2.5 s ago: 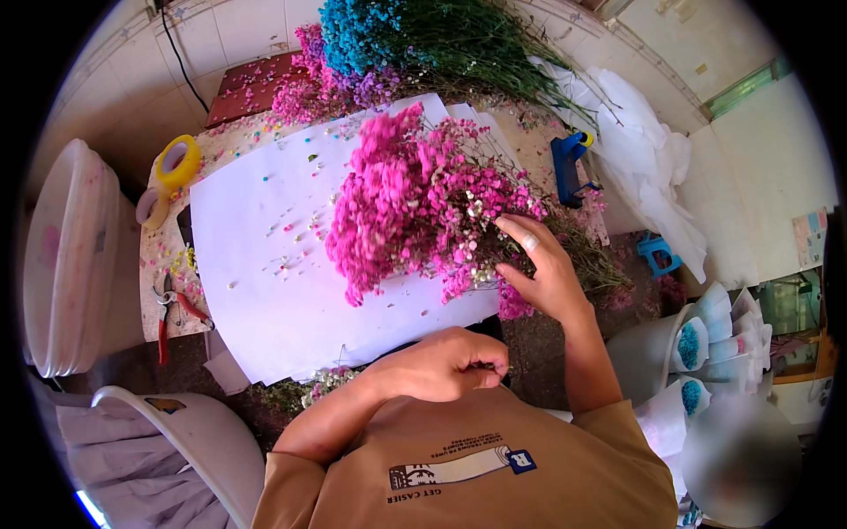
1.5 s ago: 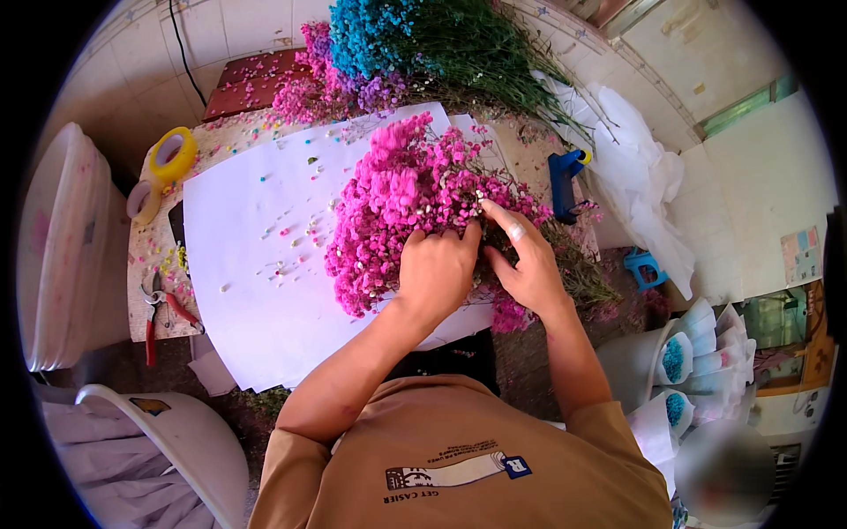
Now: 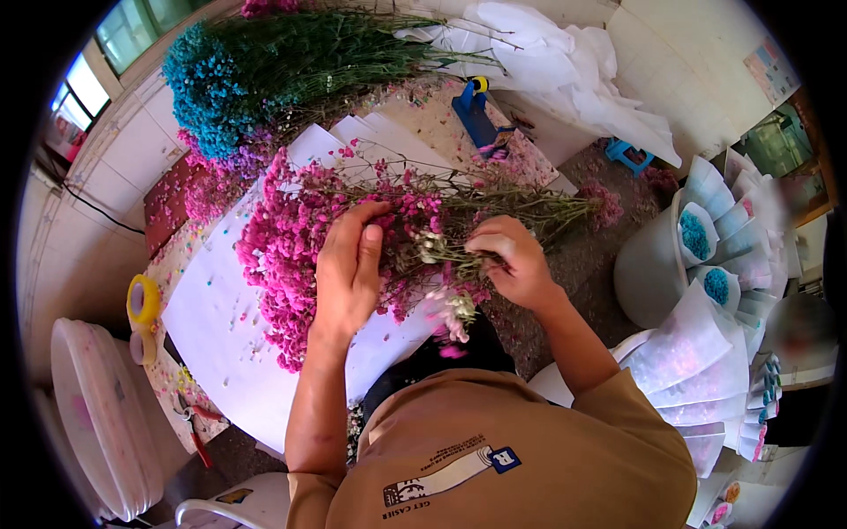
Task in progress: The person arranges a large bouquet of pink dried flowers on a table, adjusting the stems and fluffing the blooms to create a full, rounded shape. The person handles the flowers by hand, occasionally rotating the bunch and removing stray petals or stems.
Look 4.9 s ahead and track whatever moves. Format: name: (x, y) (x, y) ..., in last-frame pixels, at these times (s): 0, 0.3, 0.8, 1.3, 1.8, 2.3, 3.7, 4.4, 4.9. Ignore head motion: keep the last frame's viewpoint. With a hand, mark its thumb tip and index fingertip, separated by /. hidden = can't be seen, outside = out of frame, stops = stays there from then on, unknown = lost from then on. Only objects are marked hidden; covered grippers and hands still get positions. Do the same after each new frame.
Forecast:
pink dried flower bouquet: (371, 238) (385, 234) (408, 236) (408, 236) (408, 238) (411, 239) (408, 245) (411, 236) (405, 234)
long stem with whitish blooms: (443, 255) (575, 195) (491, 289) (492, 296) (500, 287) (500, 312) (509, 317) (524, 322) (541, 330)
left hand: (378, 230)/(381, 212) (372, 224)/(374, 203) (492, 305)/(468, 266) (483, 298)/(482, 271) (488, 294)/(489, 274) (490, 320)/(490, 284) (502, 339)/(504, 306) (507, 336)/(520, 312) (520, 350)/(533, 329)
right hand: (487, 262)/(476, 246) (575, 215)/(578, 201) (493, 311)/(486, 281) (543, 236)/(537, 243) (535, 231)/(536, 238) (518, 252)/(520, 262) (540, 236)/(535, 243) (536, 222)/(543, 217) (547, 220)/(545, 225)

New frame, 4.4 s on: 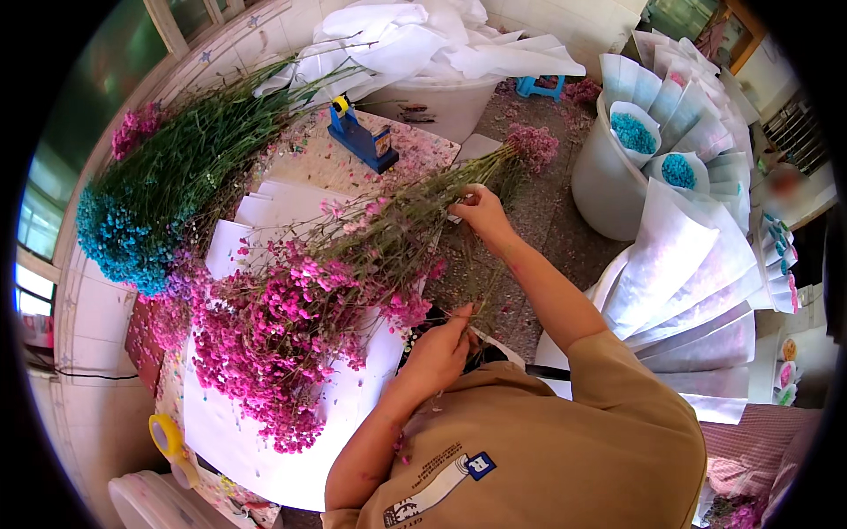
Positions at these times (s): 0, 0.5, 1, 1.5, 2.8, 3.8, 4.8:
pink dried flower bouquet: (324, 294) (324, 290) (324, 289) (324, 284) (321, 311) (269, 337) (294, 325)
long stem with whitish blooms: (476, 315) (496, 315) (514, 337) (520, 341) (499, 327) (274, 262) (367, 511)
left hand: (464, 336)/(469, 306) (483, 344)/(489, 317) (492, 357)/(502, 333) (495, 362)/(509, 333) (467, 350)/(488, 320) (271, 238)/(294, 238) outside
right hand: (451, 208)/(458, 197) (466, 197)/(467, 203) (486, 193)/(490, 201) (479, 196)/(484, 205) (488, 168)/(490, 171) (522, 100)/(499, 102) (452, 161)/(444, 151)

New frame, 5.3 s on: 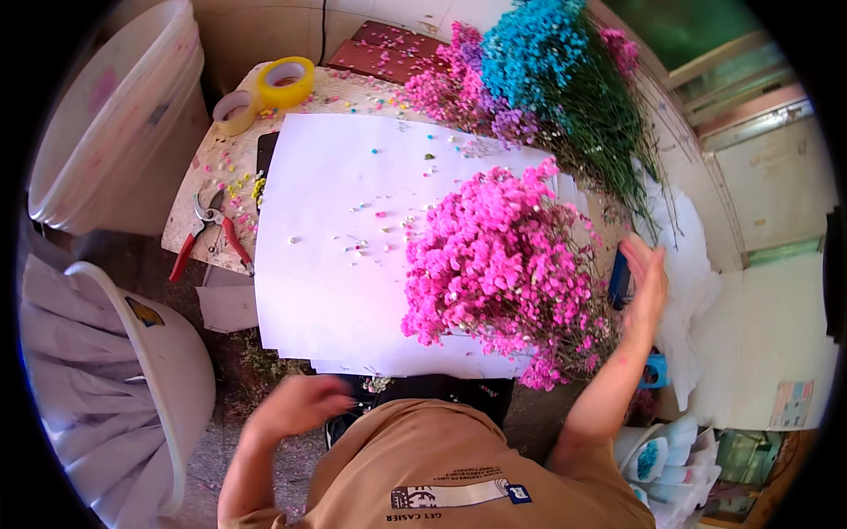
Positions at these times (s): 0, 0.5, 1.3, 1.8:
pink dried flower bouquet: (510, 271) (466, 267) (457, 267) (454, 272)
small white flower sprig: hidden hidden (465, 221) (422, 202)
left hand: (339, 403)/(338, 395) (484, 319)/(472, 284) (413, 244)/(415, 234) (422, 214)/(425, 212)
right hand: (657, 244)/(628, 236) (494, 225)/(502, 227) (446, 297)/(463, 226) (440, 301)/(467, 234)

